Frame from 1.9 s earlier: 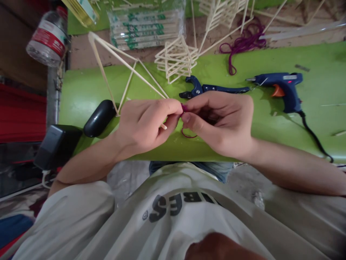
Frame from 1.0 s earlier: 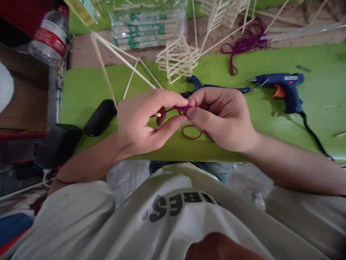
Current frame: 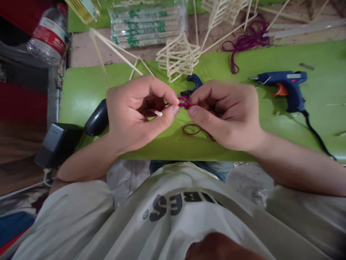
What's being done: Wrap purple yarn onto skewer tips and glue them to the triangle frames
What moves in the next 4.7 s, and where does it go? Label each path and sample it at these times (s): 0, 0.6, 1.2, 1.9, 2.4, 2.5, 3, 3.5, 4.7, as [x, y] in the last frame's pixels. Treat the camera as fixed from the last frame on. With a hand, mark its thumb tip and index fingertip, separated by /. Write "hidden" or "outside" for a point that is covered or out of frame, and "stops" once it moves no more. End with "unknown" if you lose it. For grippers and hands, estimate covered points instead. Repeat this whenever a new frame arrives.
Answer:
wooden skewer: [157, 113] [160, 112] [163, 112] [162, 111] [164, 113] [164, 112] [170, 108] [176, 112] [176, 105]
strand of purple yarn: [184, 103] [182, 105] [181, 107] [177, 114] [182, 114] [182, 112] [186, 109] [184, 117] [183, 109]
left hand: [182, 108]/[176, 108] [189, 119]/[183, 99] [186, 120]/[183, 109] [176, 118]/[172, 119] [187, 119]/[176, 117] [189, 125]/[177, 112] [184, 115]/[178, 111] [179, 121]/[189, 116] [182, 113]/[188, 105]
right hand: [185, 111]/[192, 115] [186, 115]/[189, 117] [183, 120]/[184, 120] [185, 117]/[187, 123] [176, 130]/[183, 119] [179, 125]/[184, 121] [183, 119]/[188, 116] [178, 127]/[186, 120] [180, 120]/[186, 118]

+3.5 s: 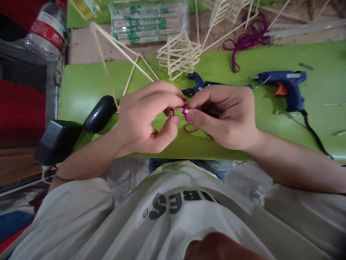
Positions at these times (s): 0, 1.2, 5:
wooden skewer: [177, 109] [178, 102] [183, 102]
strand of purple yarn: [185, 113] [184, 105] [188, 103]
left hand: [181, 118]/[191, 113] [183, 109]/[190, 102] [187, 113]/[189, 96]
right hand: [179, 124]/[187, 117] [182, 116]/[187, 115] [189, 109]/[187, 114]

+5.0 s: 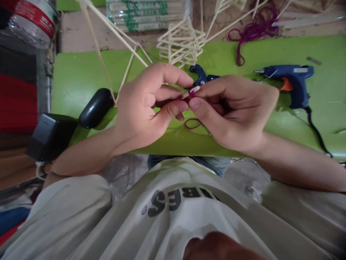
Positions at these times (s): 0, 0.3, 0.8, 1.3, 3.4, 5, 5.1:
wooden skewer: [185, 95] [186, 95] [186, 97] [188, 96] [195, 91] [185, 93] [187, 90]
strand of purple yarn: [191, 95] [191, 95] [190, 99] [189, 100] [190, 97] [189, 102] [189, 104]
left hand: [190, 107]/[192, 88] [195, 106]/[191, 90] [193, 110]/[198, 89] [190, 108]/[197, 90] [204, 101]/[184, 100] [191, 102]/[180, 88] [190, 96]/[180, 88]

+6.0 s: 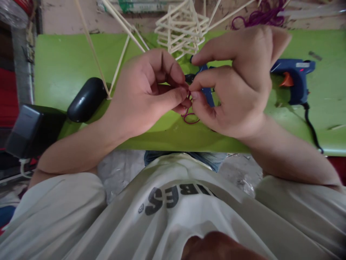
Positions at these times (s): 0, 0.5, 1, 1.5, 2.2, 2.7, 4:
wooden skewer: [187, 92] [188, 91] [186, 93] [184, 95] [185, 86] [190, 88] [133, 70]
strand of purple yarn: [188, 107] [188, 106] [189, 106] [188, 107] [189, 107] [191, 104] [174, 65]
left hand: [194, 96]/[182, 87] [207, 95]/[183, 87] [207, 100]/[180, 85] [209, 98]/[180, 87] [200, 94]/[185, 88] [199, 96]/[187, 98] outside/[149, 3]
right hand: [207, 83]/[195, 87] [202, 86]/[198, 82] [206, 86]/[193, 88] [203, 90]/[192, 90] [194, 95]/[195, 91] [198, 79]/[193, 91] [184, 87]/[179, 104]

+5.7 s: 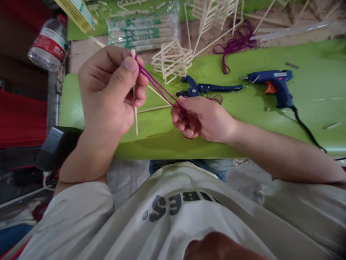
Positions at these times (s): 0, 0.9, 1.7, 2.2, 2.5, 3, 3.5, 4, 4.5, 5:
wooden skewer: [135, 95] [129, 101] [142, 108] [118, 94] [115, 91] [157, 113] [145, 104] [114, 112] [108, 113] [112, 120]
strand of purple yarn: [164, 91] [169, 92] [170, 107] [161, 94] [164, 95] [177, 110] [180, 111] [166, 107] [159, 106] [156, 99]
blue pipe cutter: [201, 90] [201, 90] [201, 90] [201, 90] [201, 90] [201, 90] [200, 93] [199, 100] [197, 115] [192, 148]
left hand: [128, 45]/[137, 67] [150, 68]/[154, 82] [173, 103]/[168, 104] [175, 119]/[172, 94] [166, 129]/[175, 84] [180, 113]/[183, 111] [172, 104]/[166, 110] [155, 104]/[151, 100] [149, 98]/[146, 97] [153, 101]/[145, 106]
right hand: [174, 98]/[178, 119] [192, 84]/[208, 114] [173, 108]/[179, 126] [177, 106]/[183, 117] [179, 106]/[184, 119] [179, 110]/[187, 126] [197, 101]/[200, 84] [197, 108]/[204, 93] unknown

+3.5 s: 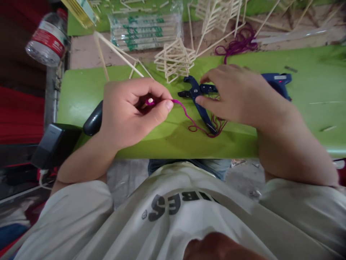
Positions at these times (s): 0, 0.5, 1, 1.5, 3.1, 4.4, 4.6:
wooden skewer: [149, 102] [119, 108] [113, 110] [116, 116] [139, 116] [144, 99] [144, 100]
strand of purple yarn: [184, 110] [171, 105] [165, 104] [161, 97] [164, 100] [179, 104] [196, 105]
blue pipe cutter: [202, 93] [200, 100] [199, 115] [195, 147] [183, 128] [184, 115] [191, 113]
left hand: [176, 102]/[169, 109] [160, 101]/[156, 98] [154, 95]/[152, 94] [158, 99]/[150, 103] [164, 103]/[157, 115] [166, 159]/[173, 102] [164, 150]/[171, 92]
right hand: [199, 101]/[202, 84] [198, 108]/[206, 93] unknown

